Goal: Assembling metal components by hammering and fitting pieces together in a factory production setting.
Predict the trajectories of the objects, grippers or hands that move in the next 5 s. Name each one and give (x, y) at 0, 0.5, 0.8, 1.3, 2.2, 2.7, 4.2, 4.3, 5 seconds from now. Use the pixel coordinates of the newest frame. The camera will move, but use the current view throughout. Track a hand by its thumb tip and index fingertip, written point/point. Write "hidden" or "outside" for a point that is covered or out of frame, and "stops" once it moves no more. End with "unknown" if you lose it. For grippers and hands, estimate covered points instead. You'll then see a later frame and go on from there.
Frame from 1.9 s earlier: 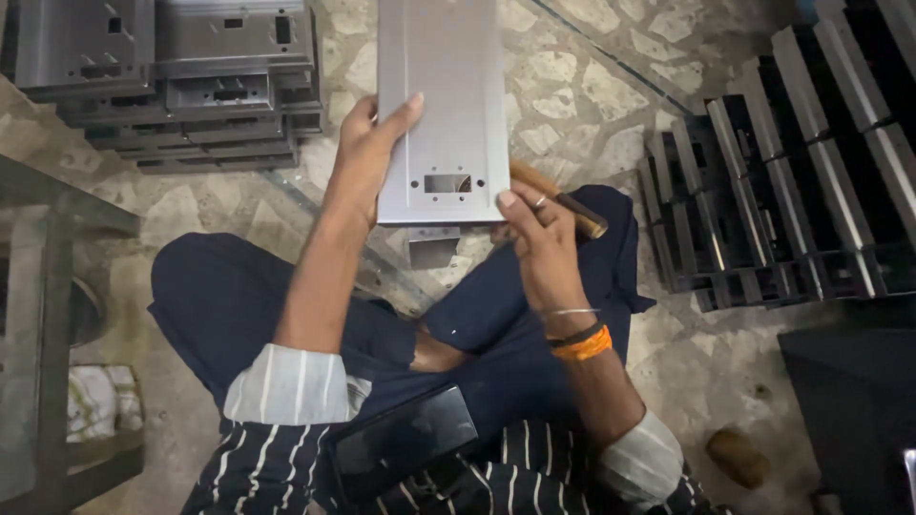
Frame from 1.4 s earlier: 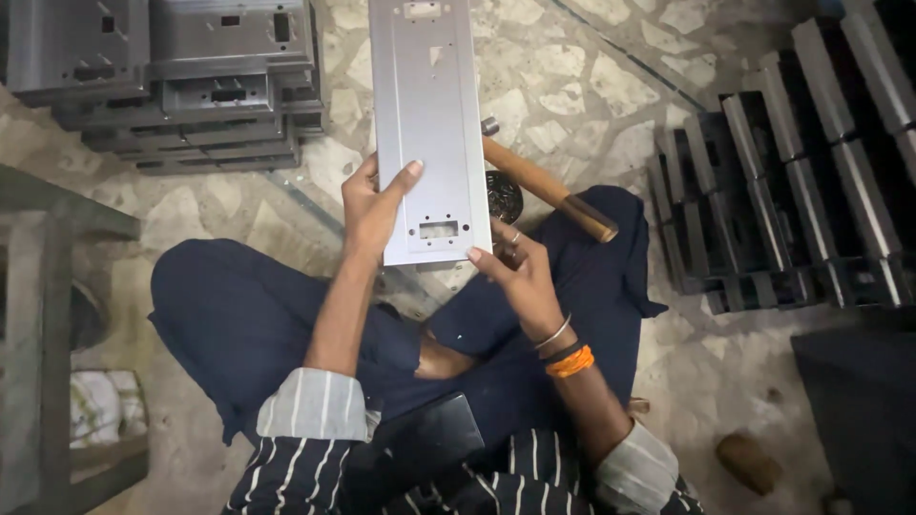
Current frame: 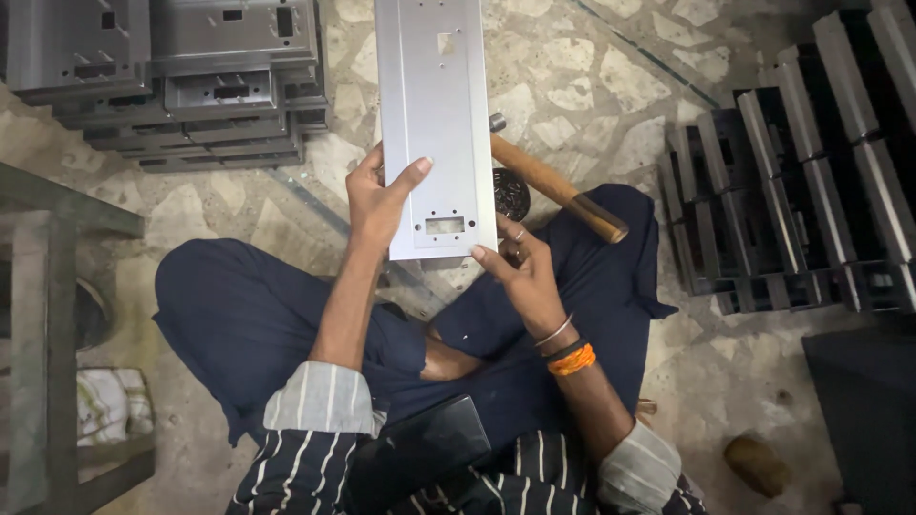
wooden-handled hammer: (550, 180) (550, 180) (550, 180) (547, 177) (518, 273) (616, 210) (481, 271) (512, 231) (547, 203)
right hand: (473, 252)/(482, 217) (474, 252)/(481, 217) (473, 252)/(478, 222) (524, 172)/(526, 149) (510, 308)/(521, 283) (569, 249)/(594, 234) (480, 298)/(513, 287) (498, 275)/(524, 251) (522, 201)/(536, 213)

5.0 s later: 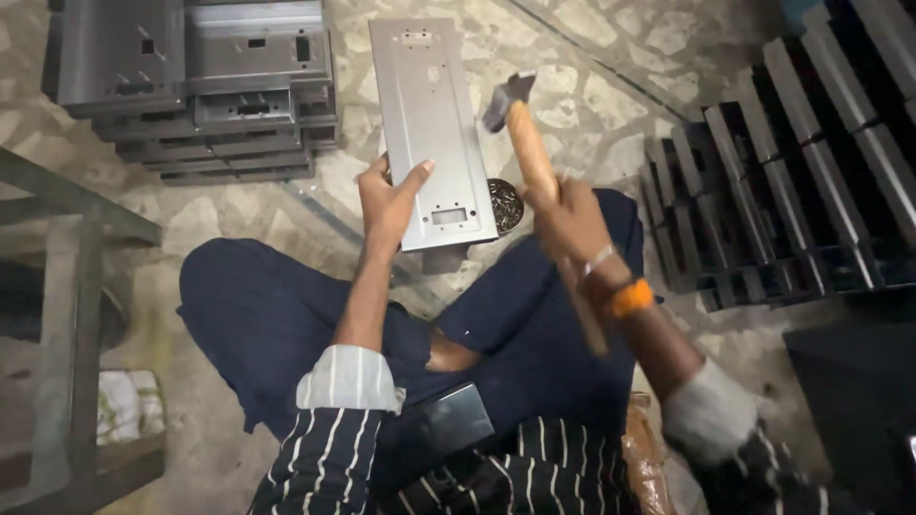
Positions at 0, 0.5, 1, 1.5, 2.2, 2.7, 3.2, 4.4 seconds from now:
silver sheet-metal tray panel with cutouts: (431, 129) (426, 124) (375, 115) (356, 147) (367, 150) stops
wooden-handled hammer: (544, 193) (531, 160) (542, 145) stops
left hand: (428, 166)/(415, 154) (424, 160)/(413, 149) (354, 166)/(404, 161) (356, 209)/(390, 206) (363, 199)/(406, 204) (361, 200)/(407, 205) (360, 206)/(405, 210) (362, 204)/(407, 216)
right hand: (520, 194)/(532, 207) (521, 170)/(525, 149) (457, 149)/(442, 156) (494, 213)/(494, 200) (483, 217)/(491, 190) (492, 198)/(494, 194) (498, 198)/(493, 193) (443, 235)/(435, 227)

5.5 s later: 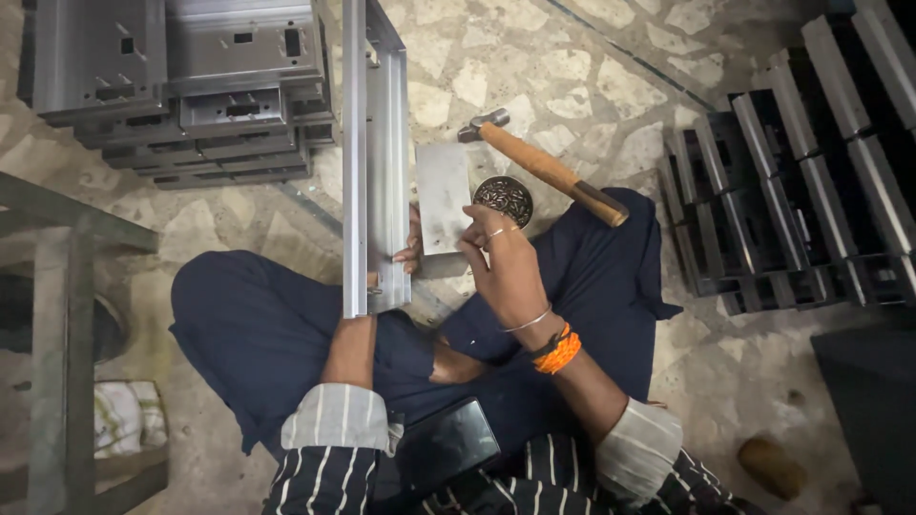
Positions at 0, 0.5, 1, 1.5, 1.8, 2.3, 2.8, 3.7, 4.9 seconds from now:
silver sheet-metal tray panel with cutouts: (375, 150) (378, 150) (378, 152) (403, 135) (435, 135) (439, 137) (439, 137) (440, 139) (435, 144)
left hand: (365, 219)/(417, 221) (368, 221)/(417, 219) (366, 215)/(409, 215) (390, 189)/(398, 182) (424, 177)/(416, 175) (429, 180)/(423, 177) (429, 182)/(424, 178) (433, 185)/(423, 174) (430, 186)/(416, 178)
right hand: (461, 248)/(468, 210) (463, 249)/(472, 211) (471, 285)/(470, 268) (442, 299)/(465, 254) (481, 263)/(498, 216) (474, 263)/(489, 226) (475, 264)/(489, 226) (476, 263)/(488, 231) (524, 167)/(537, 158)

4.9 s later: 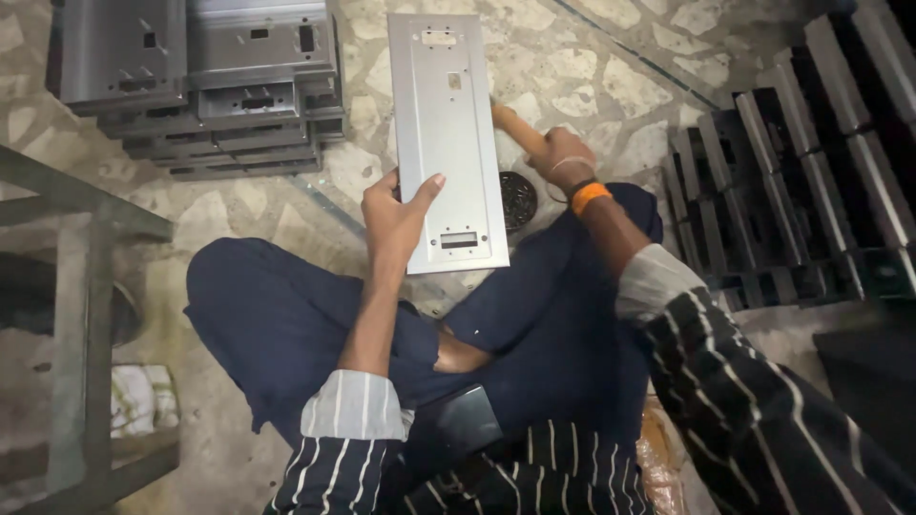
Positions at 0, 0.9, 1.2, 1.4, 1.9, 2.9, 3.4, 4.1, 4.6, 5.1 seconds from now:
wooden-handled hammer: (545, 149) (510, 279) (528, 243) (501, 279) (524, 282) (638, 246) (691, 202) (509, 283) (571, 202) (543, 164)
right hand: (532, 161)/(545, 153) (506, 307)/(531, 290) (507, 284)/(539, 275) (501, 307)/(525, 292) (513, 301)/(543, 289) (588, 270)/(602, 230) (594, 245)/(592, 243) (510, 299)/(531, 284) (552, 186)/(557, 207) (541, 181)/(539, 159)

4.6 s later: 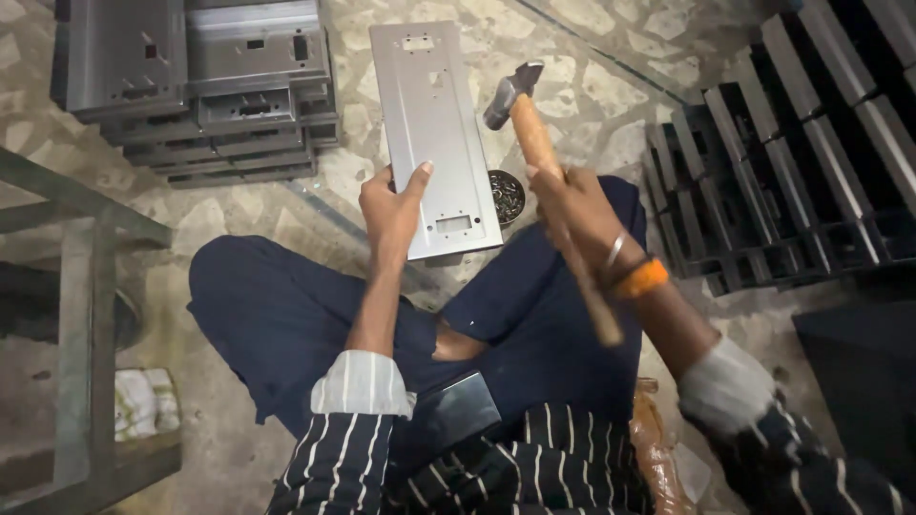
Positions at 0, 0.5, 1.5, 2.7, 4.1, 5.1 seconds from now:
silver sheet-metal tray panel with cutouts: (432, 136) (427, 135) (399, 85) outside outside (235, 33)
wooden-handled hammer: (548, 186) (522, 162) hidden (455, 119) (455, 119) (522, 166)
left hand: (426, 168)/(418, 170) (421, 171)/(410, 165) (380, 146)/(401, 147) (228, 142)/(244, 133) (199, 108)/(229, 132) (384, 179)/(381, 180)
right hand: (530, 173)/(536, 195) (520, 178)/(517, 157) (457, 117)/(448, 102) (286, 58)/(243, 26) (257, 120)/(231, 92) (528, 182)/(532, 155)

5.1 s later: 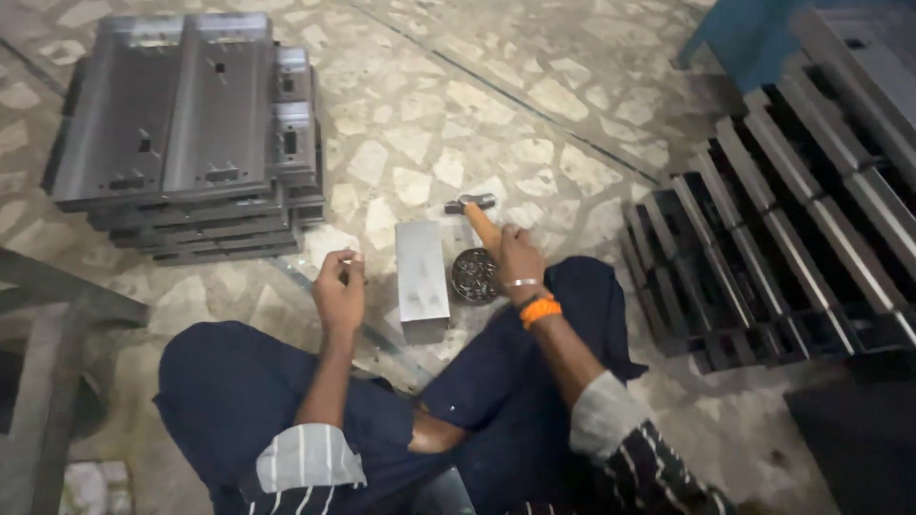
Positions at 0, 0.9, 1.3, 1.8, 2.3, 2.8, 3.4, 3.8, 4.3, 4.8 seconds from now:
wooden-handled hammer: (497, 243) (535, 250) stops
pinch of small metal rivets: hidden hidden hidden hidden hidden (481, 272) (467, 269) (410, 320) (402, 330) (437, 323)
left hand: (359, 258)/(357, 258) (366, 269)/(361, 269) (376, 270)/(374, 272) (380, 271)/(377, 273) (373, 279)/(373, 280) stops
right hand: (504, 258)/(507, 232) (483, 284)/(481, 272) (486, 277)/(475, 258) (477, 298)/(470, 275) (468, 279)/(469, 270) (486, 261)/(470, 260) (465, 270)/(467, 265) (412, 315)/(424, 311) (406, 339)/(399, 325) (440, 328)/(446, 308)

